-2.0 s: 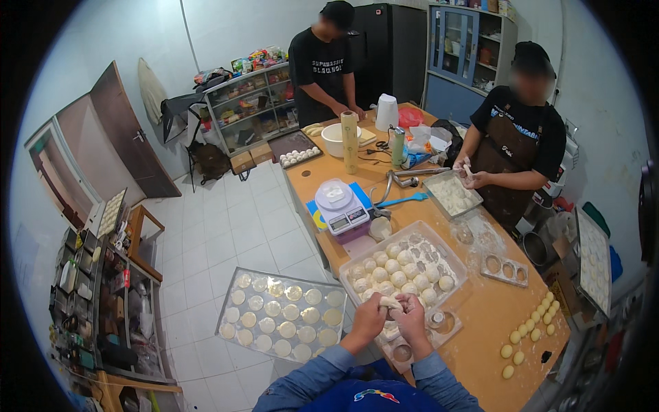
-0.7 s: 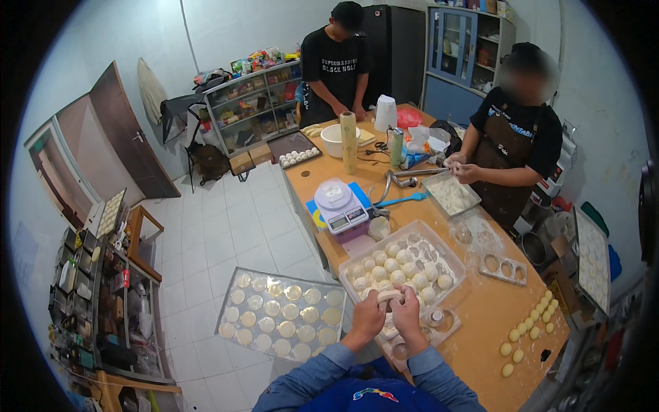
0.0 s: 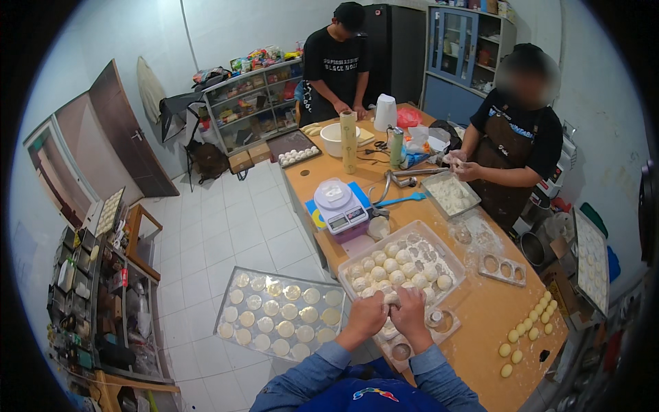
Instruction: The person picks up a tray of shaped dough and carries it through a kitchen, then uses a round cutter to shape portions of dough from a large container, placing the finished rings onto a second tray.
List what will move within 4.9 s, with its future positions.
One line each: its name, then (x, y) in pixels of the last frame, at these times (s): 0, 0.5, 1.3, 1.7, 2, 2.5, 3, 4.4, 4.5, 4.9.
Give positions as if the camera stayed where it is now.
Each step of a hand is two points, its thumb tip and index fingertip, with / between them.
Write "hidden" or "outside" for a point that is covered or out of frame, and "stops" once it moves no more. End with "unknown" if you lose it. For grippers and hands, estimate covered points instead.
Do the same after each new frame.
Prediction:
pale dough ring: (390, 298) (387, 297) (387, 297) (386, 298) (385, 298) (388, 298) (388, 302) (332, 341) (331, 340) (322, 333)
left hand: (386, 305)/(380, 302) (383, 305)/(377, 301) (380, 305)/(375, 298) (381, 304)/(375, 300) (382, 303)/(377, 298) (386, 307)/(388, 295) (385, 310)/(384, 290) (328, 346)/(327, 343) (325, 343)/(324, 339) (317, 334)/(313, 331)
right hand: (393, 304)/(396, 287) (390, 304)/(390, 291) (391, 303)/(391, 287) (387, 306)/(386, 294) (391, 302)/(390, 289) (394, 299)/(396, 285) (393, 308)/(390, 295) (332, 345)/(334, 341) (332, 344)/(333, 340) (326, 340)/(327, 335)

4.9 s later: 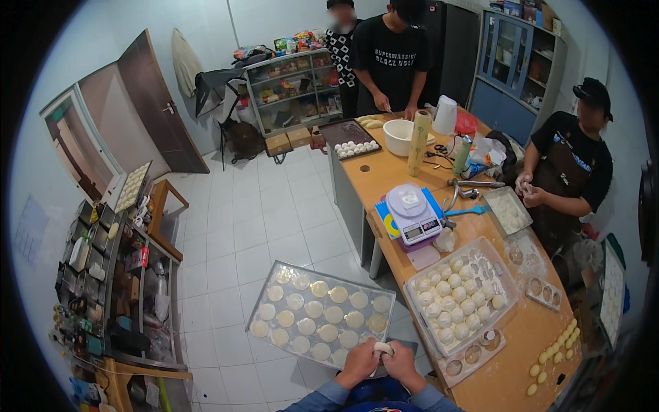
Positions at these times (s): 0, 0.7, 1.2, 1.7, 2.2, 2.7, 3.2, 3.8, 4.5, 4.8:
pale dough ring: (383, 348) (384, 345) (384, 344) (377, 343) (369, 337) (380, 333) (384, 308) (385, 310) (384, 306) (381, 303)
left hand: (379, 350)/(375, 346) (379, 348)/(376, 342) (380, 349)/(379, 336) (374, 350)/(375, 333) (362, 343)/(362, 327) (348, 354)/(342, 343) (332, 367)/(323, 360) (331, 364)/(325, 357) (335, 366)/(328, 358) (344, 355)/(338, 345)
right hand: (385, 354)/(386, 349) (387, 348)/(386, 339) (386, 345)/(385, 336) (381, 346)/(378, 336) (372, 339)/(372, 333) (377, 332)/(380, 329) (382, 306)/(385, 304) (387, 311)/(390, 310) (383, 316)/(385, 311) (366, 328)/(367, 323)

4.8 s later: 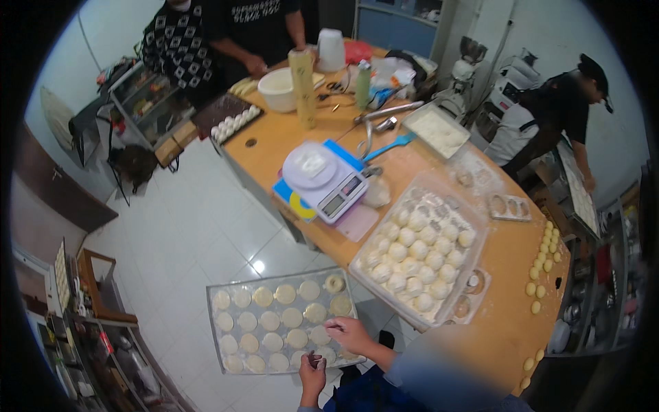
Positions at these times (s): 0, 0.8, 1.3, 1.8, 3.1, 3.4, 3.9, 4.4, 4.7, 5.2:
pale round dough piece: (466, 238) (455, 240) (474, 234) (455, 304) (454, 305) (454, 305) (454, 305) (454, 305) hidden hidden
small round dough cutter: (474, 280) (474, 280) (474, 280) (474, 280) (464, 303) (458, 307) (462, 306) (464, 304) (459, 307) (458, 305)
left hand: (324, 359)/(313, 351) (351, 349)/(341, 342) (399, 340)/(388, 331) (439, 343)/(436, 334) (436, 344)/(434, 329) stops
right hand: (331, 330)/(329, 323) (461, 237)/(458, 231) (473, 240)/(477, 229) (452, 306)/(454, 295) (458, 309)/(462, 297) (454, 311)/(456, 302) (459, 309)/(460, 304) (462, 308)/(464, 299) (457, 311)/(459, 303) (460, 309)/(460, 302)

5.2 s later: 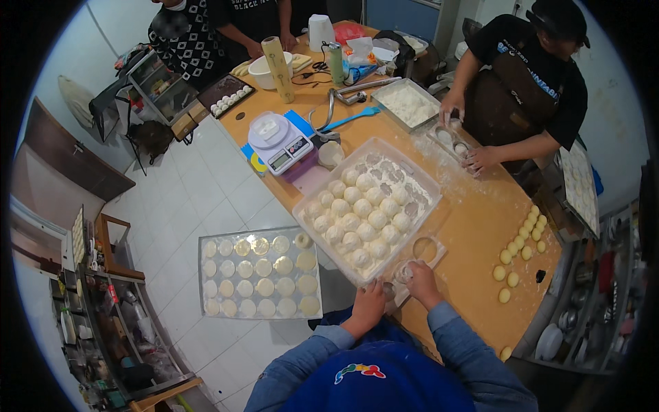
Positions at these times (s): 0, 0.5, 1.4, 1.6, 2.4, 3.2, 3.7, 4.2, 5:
small round dough cutter: (407, 272) (409, 272) (404, 274) (411, 265) (416, 249) stops

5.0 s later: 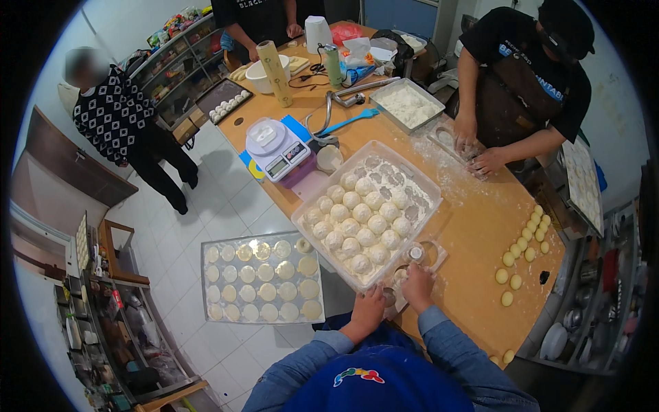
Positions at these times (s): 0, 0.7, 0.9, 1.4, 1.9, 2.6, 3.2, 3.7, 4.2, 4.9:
pale round dough piece: (402, 275) (388, 256) (381, 252) (375, 246) (370, 242) (349, 235) (356, 222) (355, 221) (350, 225) (344, 228)
left hand: (382, 314)/(382, 296) (388, 261)/(381, 246) (383, 261)/(375, 241) (375, 255)/(372, 236) (368, 251)/(363, 230) (349, 243)/(344, 224) (354, 236)/(346, 223) (349, 230)/(341, 224) (344, 231)/(337, 226) (341, 231)/(335, 228)
right hand: (404, 280)/(410, 274) (390, 260)/(395, 245) (387, 257)/(388, 239) (382, 249)/(381, 231) (373, 244)/(375, 223) (352, 237)/(351, 217) (357, 226)/(358, 213) (355, 225)/(353, 215) (353, 229)/(351, 215) (352, 235)/(348, 214)

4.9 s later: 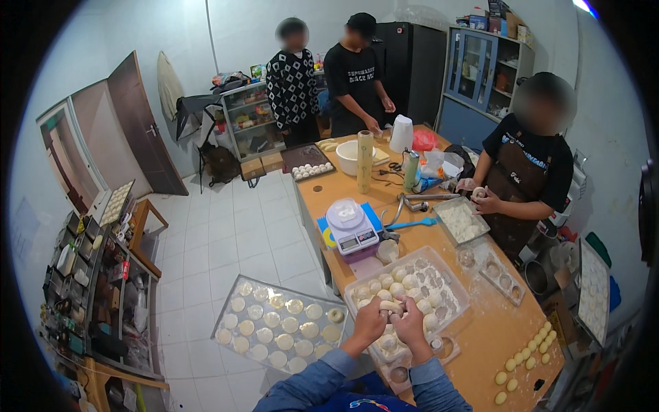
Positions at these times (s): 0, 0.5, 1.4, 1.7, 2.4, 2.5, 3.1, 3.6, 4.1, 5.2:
pale round dough piece: (390, 307) (396, 308) (392, 307) (392, 305) (389, 308) (387, 306) (368, 311) (335, 318) (296, 334) (319, 344)
left hand: (387, 309)/(383, 305) (389, 313)/(384, 307) (386, 308)/(381, 305) (386, 309)/(382, 305) (384, 312)/(380, 306) (384, 312)/(380, 306) (364, 314)/(362, 307) (331, 324)/(326, 317) (293, 338)/(291, 333) (310, 344)/(312, 339)
right hand: (395, 314)/(398, 297) (400, 313)/(400, 298) (395, 311)/(397, 293) (393, 312)/(395, 296) (394, 309)/(392, 300) (392, 310)/(391, 301) (374, 314)/(372, 303) (335, 320)/(334, 305) (296, 337)/(296, 321) (320, 346)/(323, 340)

